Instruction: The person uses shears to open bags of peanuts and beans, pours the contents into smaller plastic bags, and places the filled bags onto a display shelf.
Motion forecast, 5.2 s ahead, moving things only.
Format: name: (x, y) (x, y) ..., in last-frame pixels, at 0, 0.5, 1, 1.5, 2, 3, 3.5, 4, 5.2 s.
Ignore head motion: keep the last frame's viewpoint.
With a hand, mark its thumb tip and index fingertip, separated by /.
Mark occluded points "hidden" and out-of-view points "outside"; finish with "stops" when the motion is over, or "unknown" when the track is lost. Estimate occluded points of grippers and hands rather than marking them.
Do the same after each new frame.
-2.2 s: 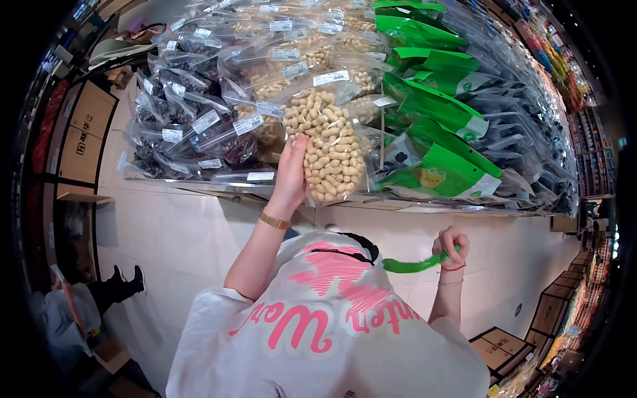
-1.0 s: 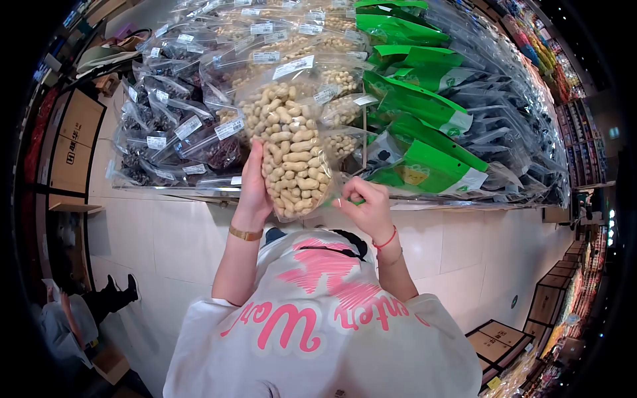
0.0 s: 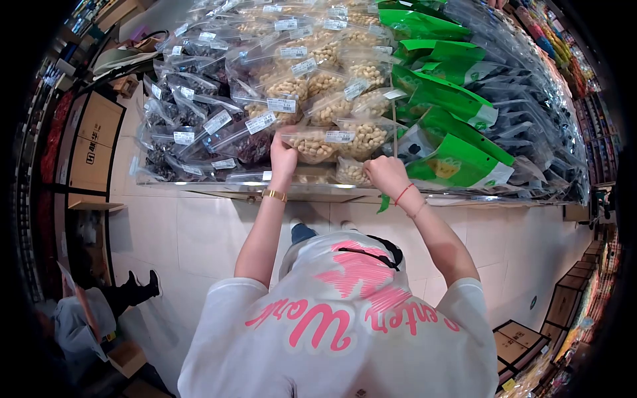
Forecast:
clear labeled bag of peanuts: (315, 146) (326, 154) (314, 134) (309, 138) stops
clear bag of peanuts: (352, 171) (370, 161) (366, 153) (370, 153) (371, 150) (357, 164) (358, 176) (353, 178) (352, 177)
green plastic strip: (385, 202) (434, 191) (428, 190) (426, 193) (441, 179) hidden hidden (375, 208) (222, 261)
left hand: (293, 144)/(295, 126) (322, 152)/(306, 132) (304, 123)/(297, 118) (299, 154)/(273, 140) (364, 167)/(360, 140) (349, 177)/(338, 157) (351, 181)/(344, 168) (344, 189)/(341, 164) (235, 253)/(225, 269)
right hand: (369, 168)/(372, 170) (392, 140)/(396, 139) (394, 143)/(396, 143) (394, 147)/(400, 148) (405, 127)/(416, 124) (395, 156)/(399, 156) (380, 170)/(382, 171) (365, 192)/(362, 189) (271, 54)/(272, 45)

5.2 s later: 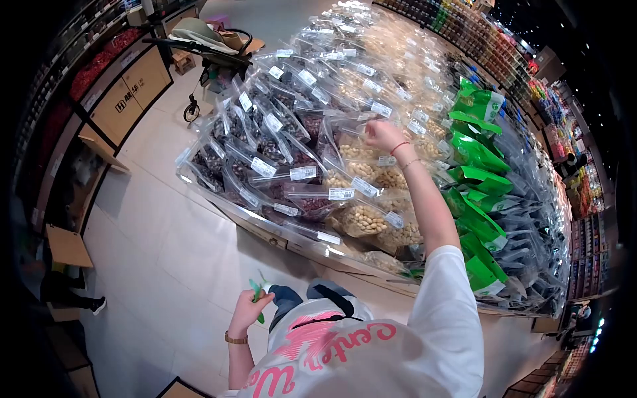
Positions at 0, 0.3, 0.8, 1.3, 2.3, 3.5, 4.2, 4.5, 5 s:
green plastic strip: (258, 297) (237, 295) (248, 282) (246, 287) (118, 305) (60, 327) (45, 306) (43, 290) (40, 285)
left hand: (273, 294)/(258, 304) (256, 285)/(244, 299) (270, 266)/(261, 281) (260, 271)/(250, 285) (97, 312)/(104, 320) unknown
right hand: (367, 134)/(369, 126) (381, 120)/(381, 120) (375, 132)/(372, 124) (372, 160)/(377, 156) (88, 246)/(89, 244) unknown

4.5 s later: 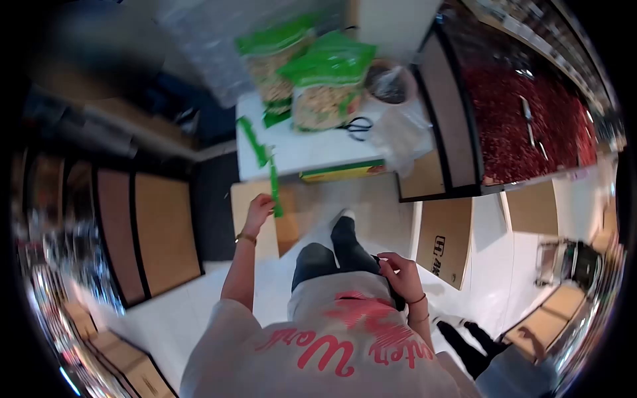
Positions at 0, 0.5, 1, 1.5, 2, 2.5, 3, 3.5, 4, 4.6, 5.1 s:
green plastic strip: (275, 187) (265, 155) (257, 126) (257, 126) (257, 126) (257, 126) (257, 126) (257, 126) (251, 124) (265, 127) (352, 199)
green plastic strip: (253, 140) (253, 140) (253, 140) (253, 140) (253, 140) (253, 140) (253, 140) (253, 140) (252, 126) (249, 131) (334, 180)
empty clear plastic bag: (398, 137) (398, 137) (398, 137) (387, 140) (388, 141) (382, 131) (337, 159) (279, 185) (286, 172) (278, 185) (321, 224)
black shears: (354, 127) (354, 127) (354, 127) (354, 127) (354, 127) (354, 127) (354, 127) (359, 132) (364, 136) (361, 154) (396, 308)
left hand: (280, 197)/(280, 195) (313, 141)/(316, 143) (344, 161)/(350, 157) (310, 192)/(314, 183) (305, 146)/(306, 144) (345, 139)/(345, 132) (327, 116)/(332, 116) (260, 139)/(257, 152) (263, 136)/(254, 149) (265, 145)/(265, 149) (336, 214)/(332, 214)
right hand: (381, 262)/(381, 257) (383, 190)/(382, 192) (391, 238)/(392, 234) (406, 144)/(412, 136) (378, 136)/(379, 130) (403, 113)/(400, 118) (394, 94)/(390, 96) (352, 131)/(358, 123) (352, 130)/(353, 127) (362, 158)/(369, 161) (393, 306)/(400, 305)

